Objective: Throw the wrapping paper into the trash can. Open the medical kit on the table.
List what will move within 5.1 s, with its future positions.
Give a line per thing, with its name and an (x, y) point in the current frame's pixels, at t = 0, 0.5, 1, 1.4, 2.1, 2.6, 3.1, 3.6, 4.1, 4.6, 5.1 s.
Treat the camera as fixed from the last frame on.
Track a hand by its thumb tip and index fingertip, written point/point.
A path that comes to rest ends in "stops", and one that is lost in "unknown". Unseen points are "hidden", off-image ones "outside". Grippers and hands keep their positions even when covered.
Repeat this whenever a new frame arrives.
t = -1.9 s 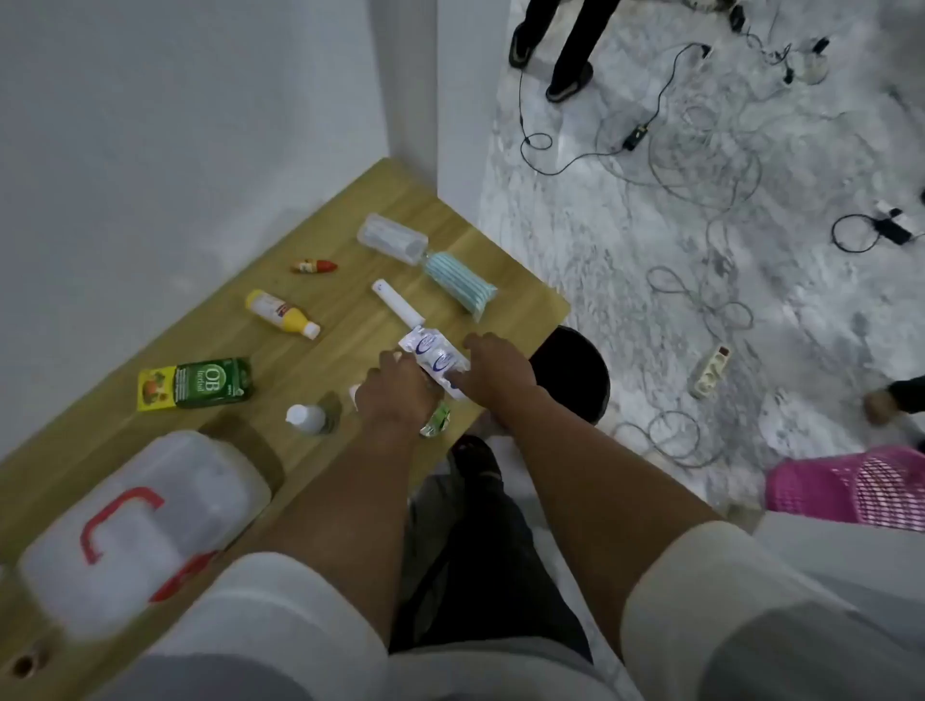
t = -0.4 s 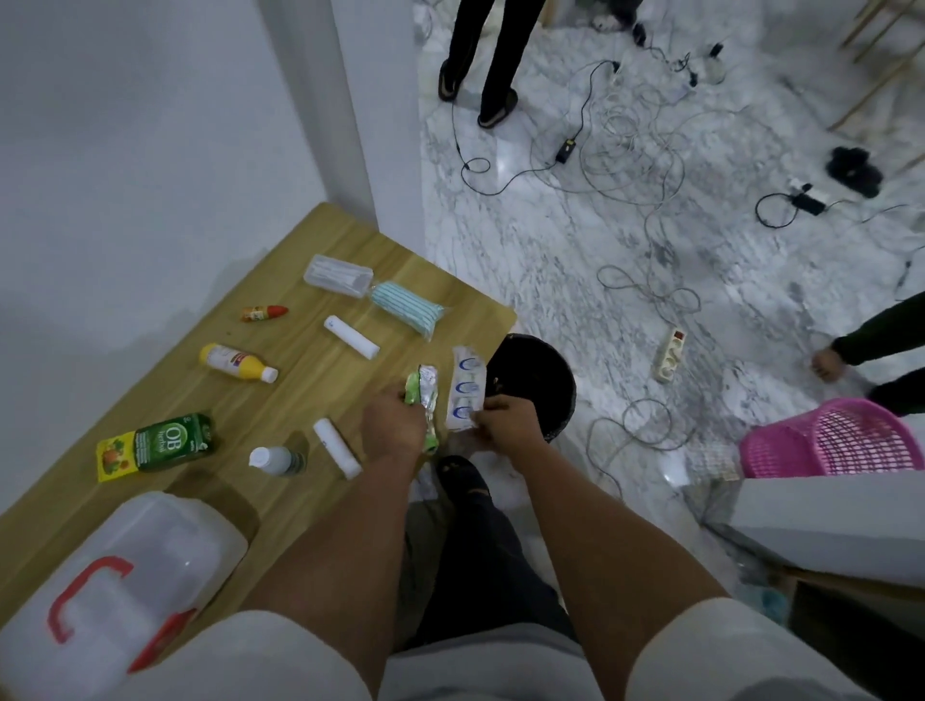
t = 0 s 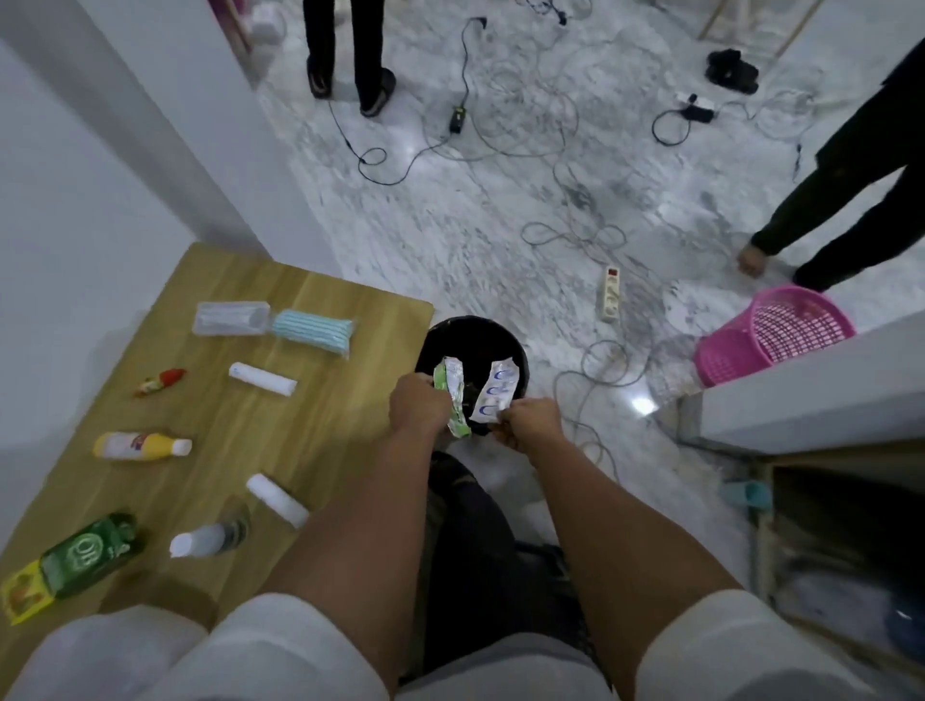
green and silver wrapper: (452, 395) (479, 365) hidden hidden hidden hidden hidden hidden hidden hidden hidden
translucent first aid kit with red latch: (108, 658) (108, 658) (108, 658) (108, 658) (108, 658) (108, 658) outside outside outside outside outside
left hand: (436, 402)/(442, 402) (471, 332)/(471, 335) (367, 338)/(360, 343) outside outside outside outside outside outside outside outside
right hand: (499, 426)/(502, 421) (507, 369)/(506, 367) (395, 378)/(421, 375) (40, 522)/(80, 436) outside outside outside outside outside outside (62, 595)/(65, 600)

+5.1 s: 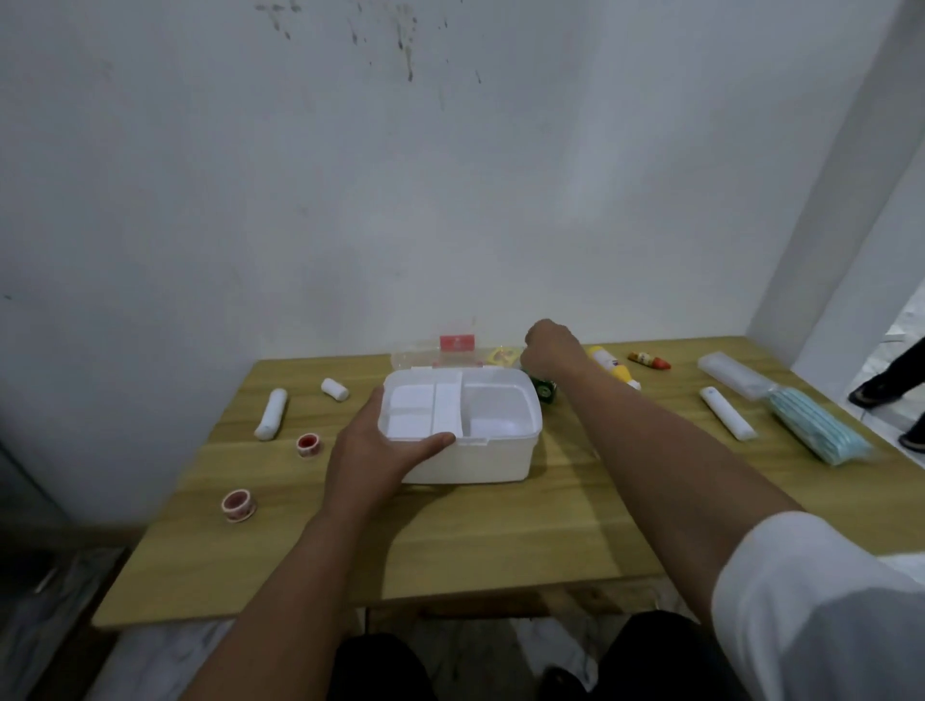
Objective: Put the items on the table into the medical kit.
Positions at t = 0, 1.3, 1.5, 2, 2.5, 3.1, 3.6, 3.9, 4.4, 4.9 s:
translucent first aid kit with red latch: (461, 423) (474, 410) stops
green and yellow oil package: (532, 379) (520, 370) (519, 387) (491, 405) (476, 396) (490, 403) stops
clear plastic case: (737, 374) (737, 374) (737, 374) (737, 374) (737, 374) (737, 374) (737, 374) (727, 369) (712, 362) (652, 366)
left hand: (450, 434)/(403, 382) (469, 424)/(413, 381) (469, 423)/(407, 378) (467, 424)/(408, 378) (466, 423)/(404, 377) (470, 426)/(408, 380) (471, 422)/(413, 377) (473, 414)/(420, 372) (467, 416)/(408, 370) (473, 412)/(427, 367)
right hand: (534, 358)/(537, 358) (544, 378)/(537, 352) (535, 397)/(534, 365) (491, 423)/(505, 404) (475, 419)/(472, 411) (534, 342)/(530, 329) (700, 349)/(706, 343) (723, 365)/(722, 356) (709, 375)/(714, 371) (715, 349)/(725, 342)

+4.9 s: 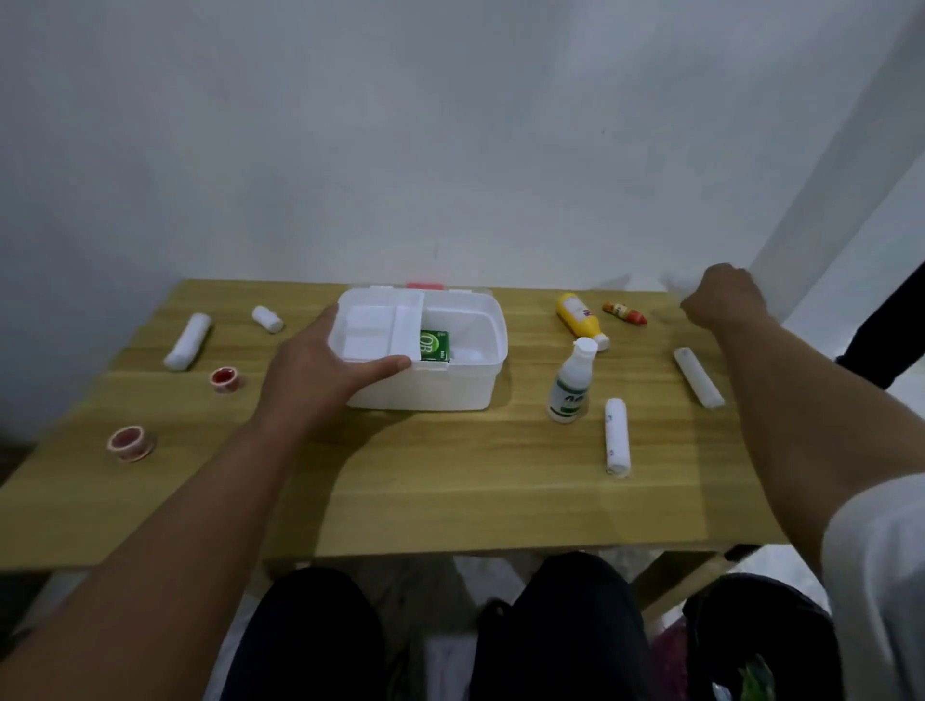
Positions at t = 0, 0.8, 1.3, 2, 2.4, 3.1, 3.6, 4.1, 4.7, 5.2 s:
clear plastic case: (638, 323) (439, 340) (401, 355) hidden hidden (413, 372) stops
pack of blue face masks: (791, 418) (791, 418) (791, 418) (791, 418) (791, 418) (791, 418) (777, 392) (648, 279) (458, 357) (457, 360)
left hand: (406, 358)/(360, 302) (405, 358)/(350, 302) (406, 360)/(354, 308) (406, 360)/(348, 303) (406, 360)/(351, 305) (404, 360)/(352, 306) (405, 362)/(349, 309) (405, 363)/(338, 307) (407, 360)/(347, 302) (407, 363)/(351, 304)
right hand: (697, 307)/(710, 299) (484, 330)/(476, 286) (435, 362)/(438, 334) (427, 357)/(445, 335) (422, 351)/(422, 338) (660, 255)/(671, 249) (779, 423)/(800, 409) (639, 288)/(649, 269) (490, 345)/(479, 319) (484, 356)/(470, 330)

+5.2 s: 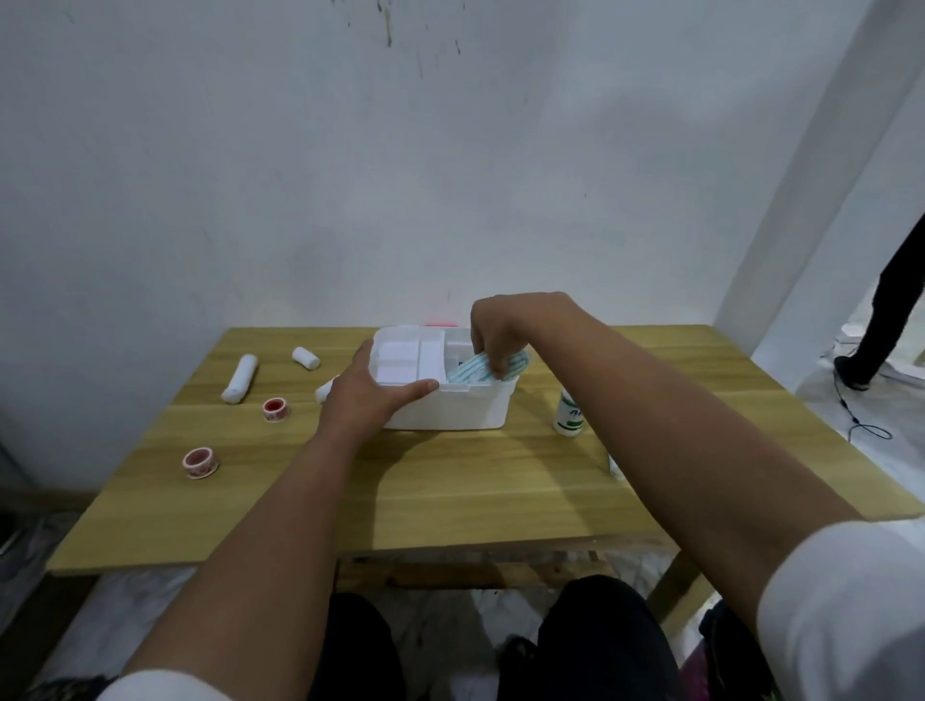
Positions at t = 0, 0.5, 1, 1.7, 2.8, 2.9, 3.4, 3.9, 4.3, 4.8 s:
pack of blue face masks: (487, 367) (456, 376) hidden hidden hidden hidden hidden hidden hidden hidden
white bottle with green label: (569, 413) (569, 413) (569, 413) (569, 413) (575, 398) (576, 401) (573, 404) (570, 398) (523, 307) (479, 356)
right hand: (499, 377)/(486, 357) (457, 386)/(455, 378) (459, 386)/(465, 382) (488, 328)/(490, 324) (554, 388)/(560, 377) (562, 399)/(559, 376) (537, 373)/(546, 364) (580, 379)/(581, 368) (515, 287)/(525, 268) (472, 351)/(480, 329)

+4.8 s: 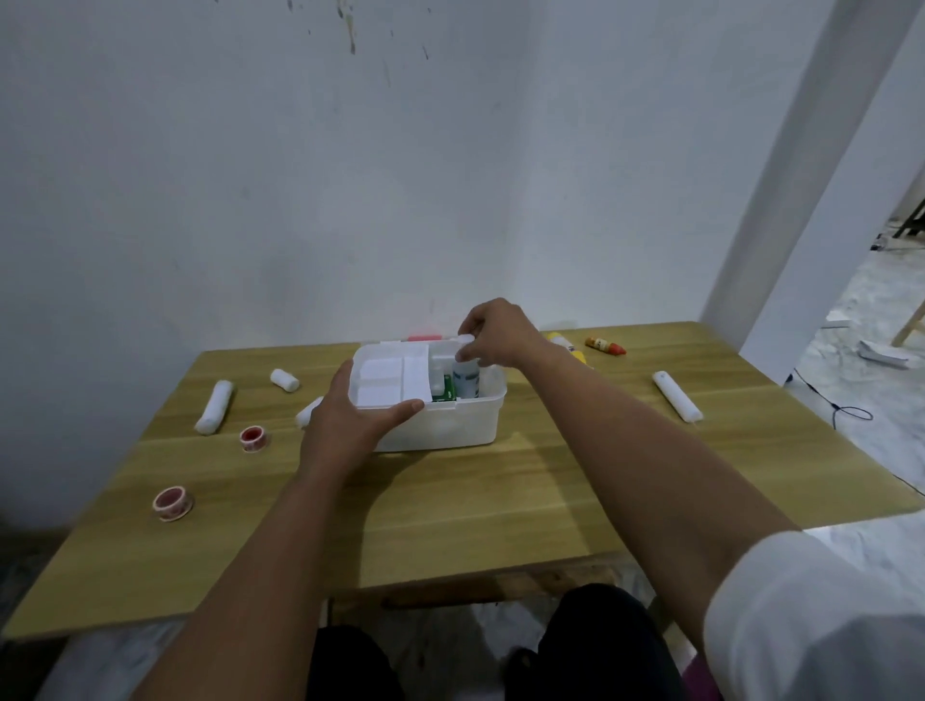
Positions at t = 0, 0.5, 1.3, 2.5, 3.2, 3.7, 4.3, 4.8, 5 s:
yellow bottle with white cap: (568, 348) (556, 353) (510, 316) (483, 378) stops
small bottle with red cap: (606, 345) (606, 345) (606, 345) (606, 345) (606, 345) (589, 342) (571, 340) (490, 319) (463, 367)
right hand: (458, 365)/(465, 341) (560, 343)/(571, 347) (537, 314)/(538, 296) (529, 342)/(539, 348) (642, 378)/(640, 375) (604, 375)/(592, 342) (589, 344)/(584, 338) (497, 311)/(504, 294) (470, 361)/(467, 343)

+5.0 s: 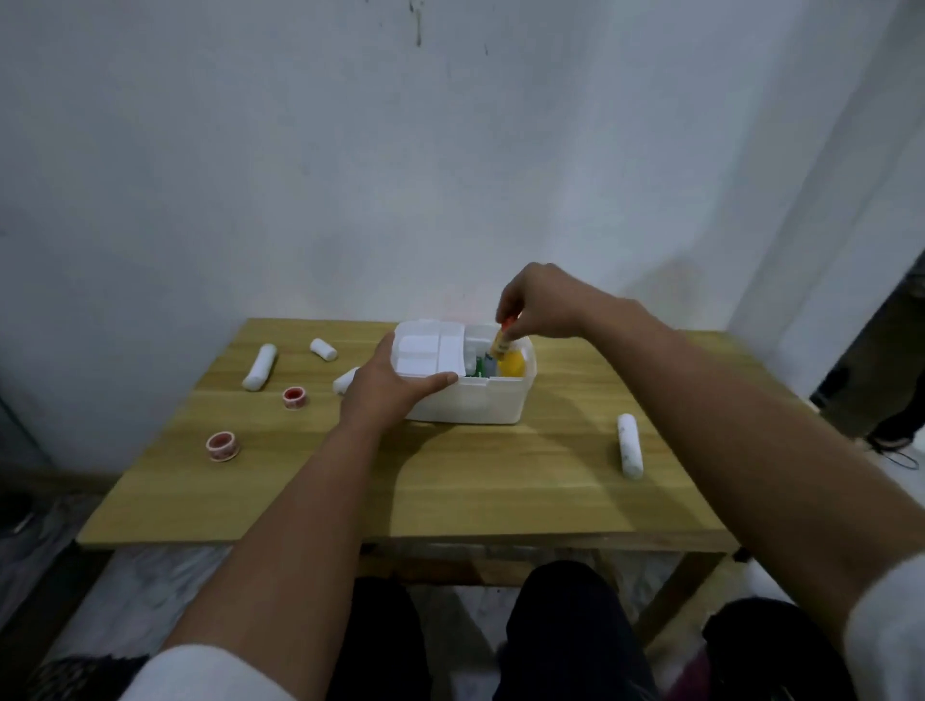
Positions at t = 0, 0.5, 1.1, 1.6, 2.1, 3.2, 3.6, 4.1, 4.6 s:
small bottle with red cap: (503, 338) (515, 352) (532, 370) (532, 370) (532, 370) hidden hidden hidden hidden
wrapped white gauze roll with print: (630, 445) (630, 445) (630, 445) (630, 447) (682, 413) (641, 349) (579, 308) (555, 320) (553, 341)
wrapped white gauze roll: (692, 387) (692, 387) (692, 387) (692, 387) hidden (638, 346) (571, 327) (541, 347) (544, 352)
left hand: (459, 372)/(406, 330) (456, 374)/(403, 331) (463, 374)/(410, 334) (506, 376)/(450, 335) (545, 374)/(489, 329) (530, 382)/(463, 335) (500, 386)/(429, 342) (487, 386)/(421, 342) (485, 386)/(416, 341)
right hand: (503, 341)/(501, 325) (495, 361)/(490, 368) (548, 314)/(543, 316) (615, 444)/(646, 445) (679, 405)/(692, 410) (627, 344)/(652, 342) (557, 310)/(580, 312) (531, 338)/(563, 314) (533, 353)/(552, 320)

